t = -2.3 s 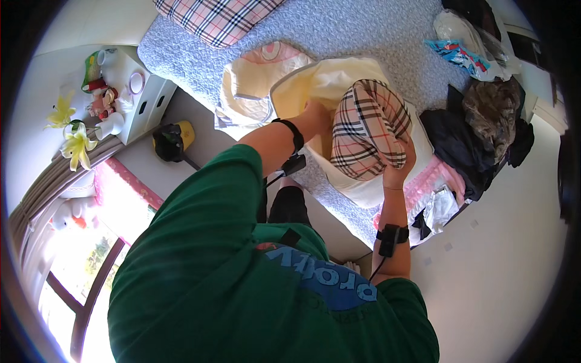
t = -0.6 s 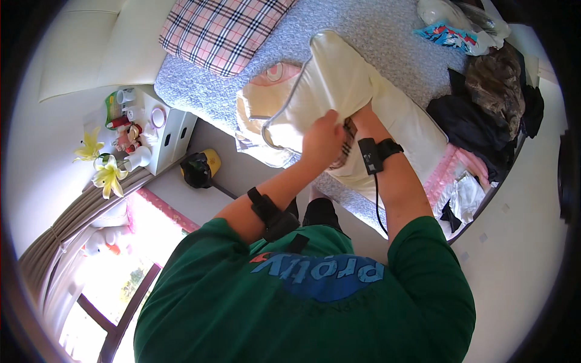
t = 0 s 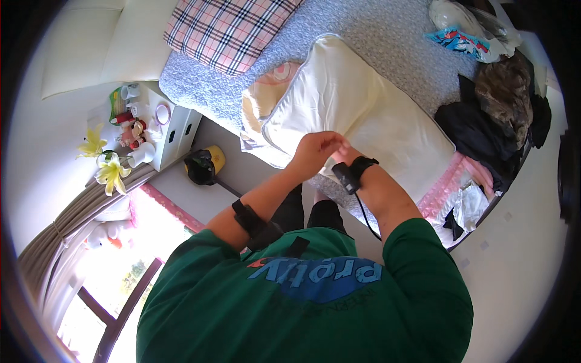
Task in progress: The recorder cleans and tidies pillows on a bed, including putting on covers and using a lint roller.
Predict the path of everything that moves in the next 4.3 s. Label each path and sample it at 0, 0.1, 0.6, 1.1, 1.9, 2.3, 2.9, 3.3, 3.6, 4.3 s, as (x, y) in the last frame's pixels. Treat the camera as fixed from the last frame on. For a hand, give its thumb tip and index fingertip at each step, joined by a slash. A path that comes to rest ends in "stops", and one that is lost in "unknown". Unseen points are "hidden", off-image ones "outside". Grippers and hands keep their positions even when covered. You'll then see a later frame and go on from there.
cream cartoon-print pillowcase: (359, 113) (359, 117) (353, 126) (351, 126) (344, 127) (398, 152) (452, 66) (385, 139) (354, 126) (349, 118)
left hand: (334, 145)/(333, 138) (324, 130)/(323, 115) (321, 145)/(322, 135) (336, 159)/(334, 154) (277, 137)/(283, 141) (326, 162)/(326, 160) unknown
right hand: (317, 144)/(311, 139) (321, 129)/(314, 126) (375, 101)/(365, 94) (357, 101)/(358, 97) (338, 53)/(346, 57) (482, 103)/(476, 97) (556, 200)/(553, 189) (463, 279)/(452, 272) (376, 227)/(374, 224) (358, 176)/(375, 172)

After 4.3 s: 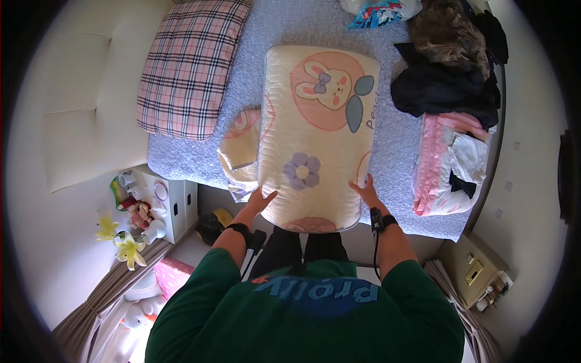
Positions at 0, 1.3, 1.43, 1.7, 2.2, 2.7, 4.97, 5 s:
cream cartoon-print pillowcase: (317, 136) (286, 120) (274, 74) outside stops
cream cartoon-print pillowcase: (240, 152) (240, 152) (240, 152) (240, 152) (240, 152) (240, 152) (210, 259) (207, 263)
left hand: (278, 196)/(265, 190) (202, 137)/(199, 129) (154, 88)/(156, 78) outside (166, 103)/(162, 97) (209, 190)/(212, 195) outside outside
right hand: (350, 185)/(366, 174) (362, 91)/(363, 79) (354, 27)/(357, 18) outside (315, 82)/(318, 79) (330, 179)/(328, 174) (284, 227)/(274, 213) (282, 227)/(273, 212)

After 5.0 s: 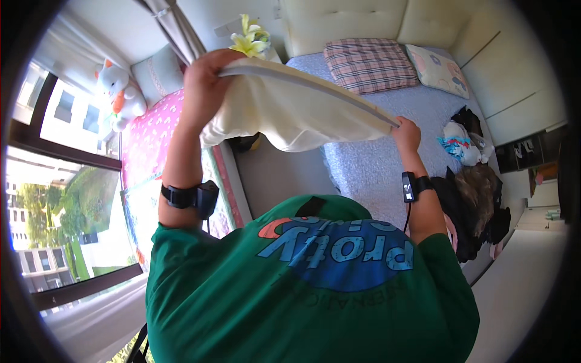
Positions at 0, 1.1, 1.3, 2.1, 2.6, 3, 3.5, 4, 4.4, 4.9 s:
pink plaid pillow: (369, 64) (369, 64) (369, 64) (369, 64) (369, 64) (372, 65) (374, 61) (401, 24) (430, 75) (414, 132)
cream cartoon-print pillowcase: (298, 109) (341, 134) (380, 152) (397, 158) (379, 164) stops
left hand: (233, 73)/(240, 58) (249, 77)/(249, 74) (297, 104)/(298, 102) (437, 95)/(446, 88) (319, 106)/(315, 107) (342, 94)/(335, 99) (352, 86)/(348, 89) (418, 36)/(418, 35) (420, 39)/(435, 36) (398, 82)/(415, 77)
right hand: (394, 127)/(397, 119) (458, 147)/(461, 147) (477, 170)/(477, 171) (398, 237)/(396, 238) (383, 223)/(379, 227) (376, 237)/(373, 239) (377, 236)/(374, 238) (396, 213)/(395, 212) (443, 169)/(455, 170) (440, 185)/(456, 178)

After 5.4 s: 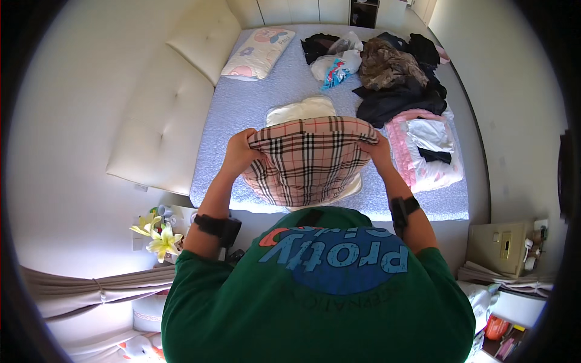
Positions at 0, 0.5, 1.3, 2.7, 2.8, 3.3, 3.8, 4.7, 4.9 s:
pink plaid pillow: (309, 160) (305, 159) (309, 118) (362, 174) (364, 177) (372, 167) (356, 153) (370, 189) (377, 191)
cream cartoon-print pillowcase: (301, 111) (301, 111) (301, 111) (301, 111) (301, 111) (301, 111) (301, 111) (306, 154) (311, 150)
left hand: (263, 156)/(258, 142) (265, 159)/(258, 137) (312, 119)/(306, 111) (380, 150)/(387, 147) (384, 157)/(390, 153) (375, 164)/(380, 160) (375, 169)/(379, 166) (298, 183)/(298, 182) (307, 184)/(306, 179)
right hand: (358, 143)/(360, 130) (353, 147)/(364, 123) (302, 125)/(329, 107) (397, 151)/(389, 129) (395, 163)/(393, 133) (411, 203)/(401, 175) (391, 191)/(393, 182) (430, 227)/(428, 228) (435, 231)/(433, 231)

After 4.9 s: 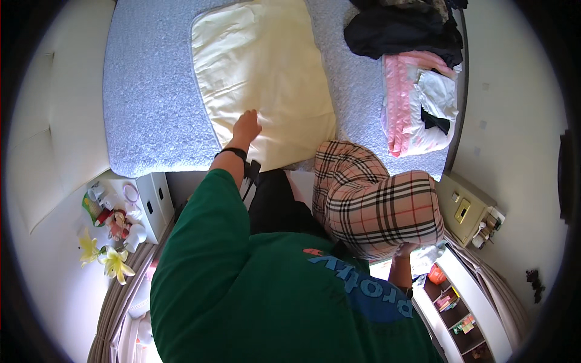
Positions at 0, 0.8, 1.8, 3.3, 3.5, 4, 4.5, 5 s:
pink plaid pillow: (372, 201) (347, 173) (384, 217) outside outside outside outside outside
cream cartoon-print pillowcase: (265, 83) (268, 70) (369, 120) hidden hidden outside hidden hidden
left hand: (257, 124)/(255, 116) (276, 110)/(270, 107) (455, 235)/(441, 231) unknown
right hand: (415, 233)/(412, 225) (371, 173)/(371, 166) (364, 191)/(374, 172) outside unknown

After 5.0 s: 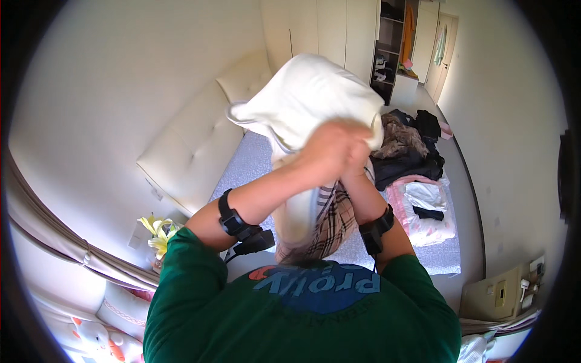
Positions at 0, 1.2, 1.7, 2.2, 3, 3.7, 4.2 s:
pink plaid pillow: (329, 218) (359, 206) (320, 240) (328, 208) (359, 243) (282, 250) hidden
cream cartoon-print pillowcase: (309, 104) (292, 210) (289, 143) (347, 114) (334, 156) (291, 176) (290, 221)
left hand: (362, 139)/(363, 138) (296, 158)/(293, 155) (392, 200)/(392, 193) (301, 162)/(308, 143) (336, 226)/(346, 220) (382, 217)/(377, 206) (282, 159)/(261, 135)
right hand: (347, 124)/(358, 108) (317, 190)/(297, 181) (331, 182)/(315, 172) (390, 156)/(381, 143) (393, 132)/(387, 116) (349, 178)/(339, 163) (315, 203)/(303, 191)

